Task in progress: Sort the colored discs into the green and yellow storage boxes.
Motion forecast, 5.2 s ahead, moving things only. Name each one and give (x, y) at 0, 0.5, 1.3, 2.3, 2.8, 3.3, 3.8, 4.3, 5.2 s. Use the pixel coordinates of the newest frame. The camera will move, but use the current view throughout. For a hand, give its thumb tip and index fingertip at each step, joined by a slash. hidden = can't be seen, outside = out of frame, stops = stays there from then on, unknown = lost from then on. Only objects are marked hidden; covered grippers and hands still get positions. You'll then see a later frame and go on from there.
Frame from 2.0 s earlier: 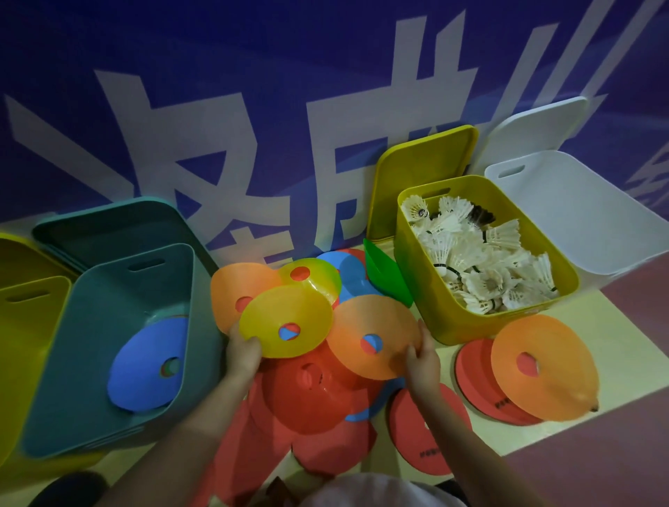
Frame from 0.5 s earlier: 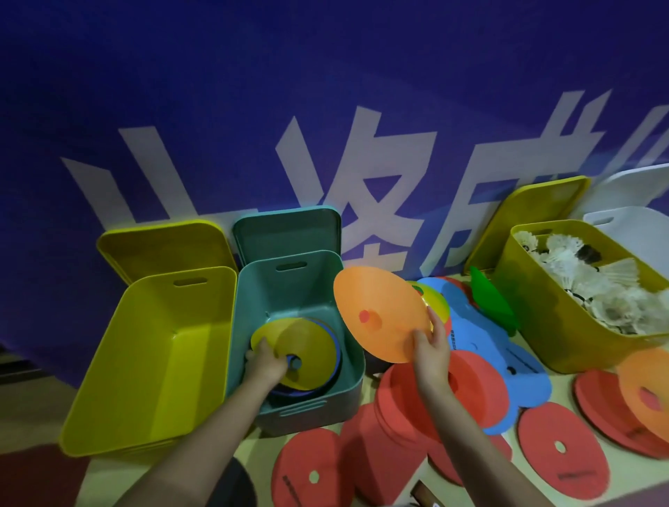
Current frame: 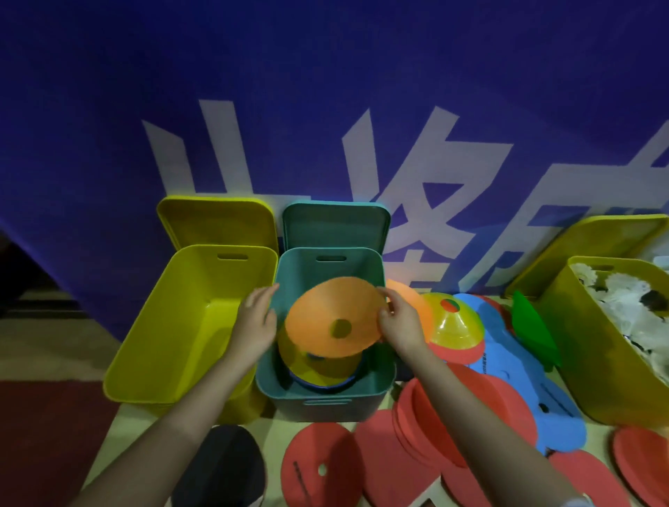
orange cone disc: (337, 317) (316, 345) stops
orange cone disc: (415, 306) (415, 306) (415, 306) (415, 306) (417, 310) (424, 331) (429, 325) (449, 282) (327, 341)
yellow cone disc: (453, 320) (453, 320) (453, 320) (448, 318) (494, 310) (512, 371) (511, 382) (505, 361) (422, 340)
left hand: (270, 310)/(275, 287) (269, 315)/(266, 290) (391, 297)/(391, 271) (405, 381)/(414, 357) (425, 337)/(420, 340) (415, 360)/(408, 344) (405, 337)/(391, 319) (407, 299)/(399, 270) (305, 334)/(294, 310)
right hand: (384, 306)/(378, 287) (336, 330)/(330, 306) (450, 347)/(442, 336) (461, 334)/(448, 307) (502, 308)/(502, 304) (561, 358)/(536, 368) (563, 400)/(567, 374) (556, 387)/(545, 368) (464, 373)/(471, 346)

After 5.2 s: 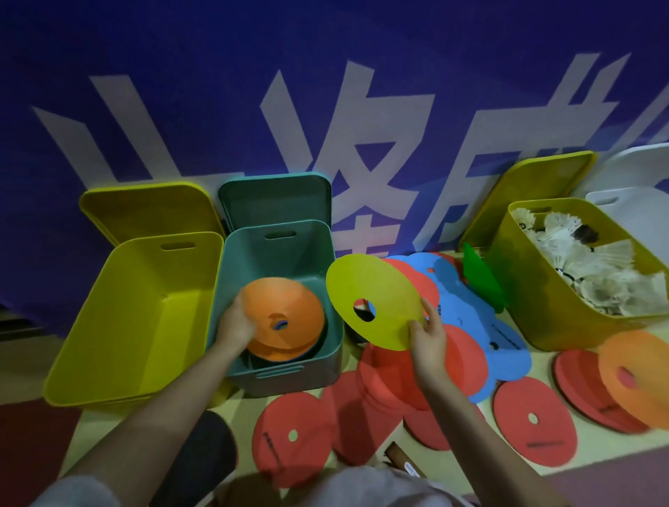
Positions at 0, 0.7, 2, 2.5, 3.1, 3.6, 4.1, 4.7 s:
yellow cone disc: (374, 301) (354, 285) (295, 325) stops
red cone disc: (413, 371) (413, 371) (413, 371) (416, 356) (512, 344) (480, 363) (476, 348) (353, 275)
orange cone disc: (637, 377) (637, 377) (637, 377) (645, 378) (619, 376) (588, 392) (534, 378) (426, 286)
left hand: (260, 312)/(248, 290) (249, 296)/(248, 276) (392, 315)/(402, 306) (455, 384)/(451, 350) (522, 330)/(509, 317) (472, 349)/(450, 338) (430, 349)/(422, 318) (299, 289)/(280, 256)
right hand: (414, 325)/(419, 299) (395, 309)/(403, 283) (459, 333)/(451, 322) (643, 410)/outside outside (658, 427)/(642, 419) (602, 401)/(583, 398) (461, 308)/(454, 298)

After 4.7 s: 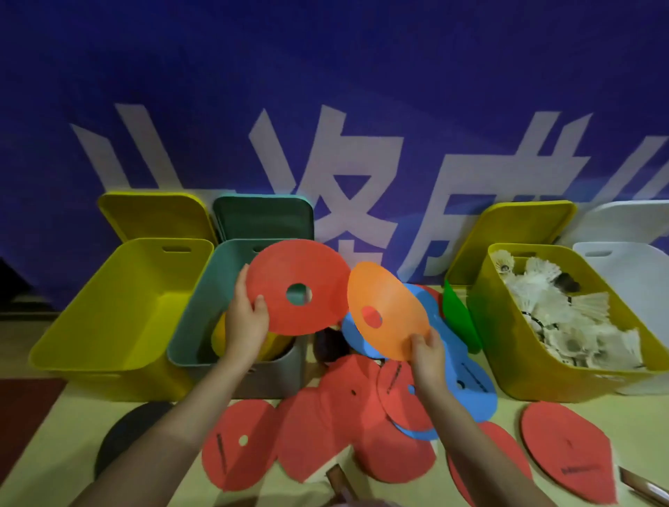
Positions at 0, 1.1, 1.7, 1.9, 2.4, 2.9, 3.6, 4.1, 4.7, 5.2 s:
red cone disc: (299, 286) (184, 317) (184, 317) (184, 317) hidden hidden hidden hidden hidden hidden
orange cone disc: (388, 312) (280, 285) (238, 320) (241, 326) (253, 325) stops
green cone disc: (460, 317) (460, 317) (460, 317) (460, 317) (460, 317) (460, 317) (451, 324) (446, 354) (413, 311) (285, 273)
flat red disc: (384, 318) (384, 318) (384, 318) (384, 318) (384, 318) (384, 318) (394, 318) (395, 322) (347, 292) (198, 263)
left hand: (258, 295)/(246, 264) (218, 283)/(220, 267) (197, 295)/(192, 271) (197, 295)/(193, 271) (242, 279)/(250, 267) (361, 326)/(361, 315) (380, 318)/(371, 317) (375, 321)/(375, 308) (316, 284)/(315, 269) (185, 254)/(174, 238)
right hand: (411, 335)/(409, 326) (318, 284)/(324, 262) (264, 299)/(272, 276) (267, 309)/(271, 290) (320, 290)/(315, 274) (469, 343)/(477, 334) (459, 349)/(456, 357) (472, 378)/(472, 379) (434, 348)/(434, 331) (316, 289)/(329, 266)

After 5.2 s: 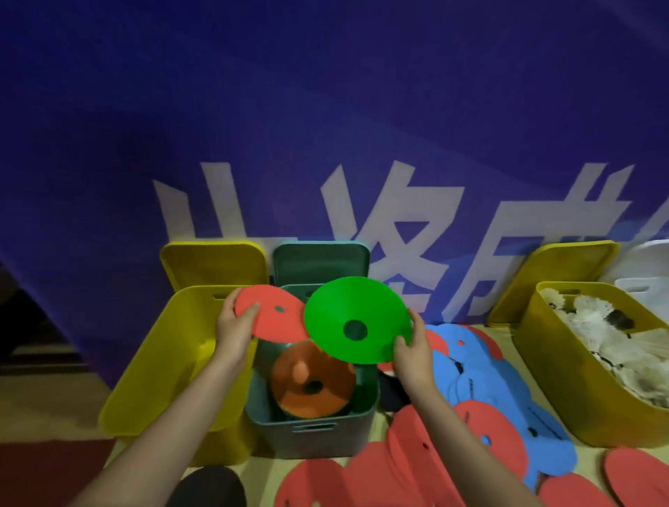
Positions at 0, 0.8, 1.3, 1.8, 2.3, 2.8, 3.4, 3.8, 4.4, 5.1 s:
green cone disc: (358, 320) (313, 379) stops
flat red disc: (273, 313) (197, 355) (219, 361) (216, 375) stops
flat red disc: (490, 439) (490, 439) (490, 439) (490, 439) (490, 439) (490, 439) (475, 450) (487, 438) (358, 332) (236, 326)
flat red disc: (420, 444) (420, 444) (420, 444) (420, 444) (420, 444) (420, 444) (424, 462) (420, 434) (297, 327) (196, 339)
left hand: (257, 303)/(244, 287) (179, 354)/(175, 334) (199, 361)/(204, 340) (220, 329)/(221, 321) (412, 364)/(424, 356) (423, 423)/(413, 409) (425, 433)/(424, 419) (414, 400)/(428, 387) (273, 306)/(278, 288) (173, 335)/(177, 318)
right hand: (396, 336)/(402, 311) (346, 378)/(346, 360) (338, 380)/(348, 365) (332, 357)/(339, 341) (490, 404)/(487, 399) (490, 438)/(517, 440) (506, 459)/(507, 455) (522, 450)/(519, 438) (389, 343)/(392, 325) (253, 313)/(261, 298)

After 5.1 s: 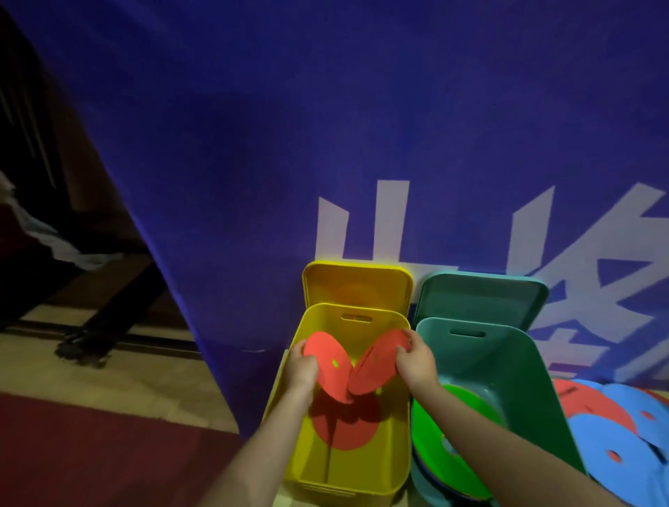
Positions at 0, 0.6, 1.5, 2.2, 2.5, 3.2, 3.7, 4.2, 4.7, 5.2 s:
flat red disc: (378, 362) (379, 373) (334, 408) (351, 420) stops
flat red disc: (328, 366) (342, 406) hidden hidden hidden hidden hidden hidden hidden hidden
flat red disc: outside outside outside outside outside outside outside outside (524, 441) (374, 379)
flat red disc: outside outside outside outside outside outside outside outside outside (536, 410)
left hand: (309, 360)/(310, 340) (324, 389)/(322, 393) (287, 357)/(289, 332) (509, 484)/(535, 482) outside outside outside outside (494, 419)/(486, 382) (352, 364)/(344, 339)
right hand: (399, 349)/(403, 331) (390, 357)/(387, 332) (350, 390)/(366, 376) (668, 469)/(649, 447) outside outside outside outside outside (587, 405)/(585, 378)

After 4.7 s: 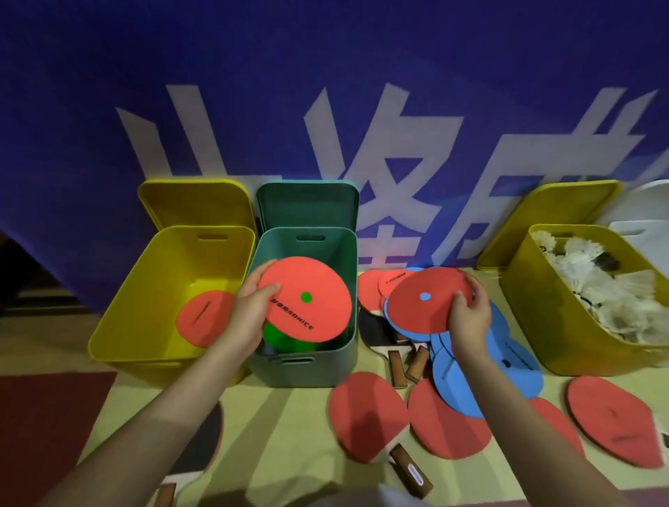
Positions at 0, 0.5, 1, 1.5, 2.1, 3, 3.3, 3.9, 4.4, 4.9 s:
flat red disc: (304, 299) (210, 279) (215, 301) (209, 317) (209, 317) hidden hidden hidden hidden hidden
flat red disc: (429, 300) (323, 278) (278, 296) (268, 275) (187, 240) (199, 314) (205, 313) (205, 313) (205, 313) hidden
left hand: (278, 285)/(276, 260) (185, 268)/(180, 249) (201, 292)/(198, 278) (182, 268)/(184, 250) (133, 274)/(135, 256) (132, 274)/(136, 258) (165, 262)/(170, 247) (407, 327)/(419, 311) (410, 318)/(397, 303) (399, 308)/(389, 303)
right hand: (461, 293)/(466, 275) (353, 268)/(358, 250) (303, 284)/(307, 267) (293, 263)/(299, 247) (211, 220)/(207, 202) (218, 299)/(236, 283) (217, 267)/(223, 249) (482, 340)/(482, 330) (484, 334)/(498, 326) (474, 332)/(490, 312)

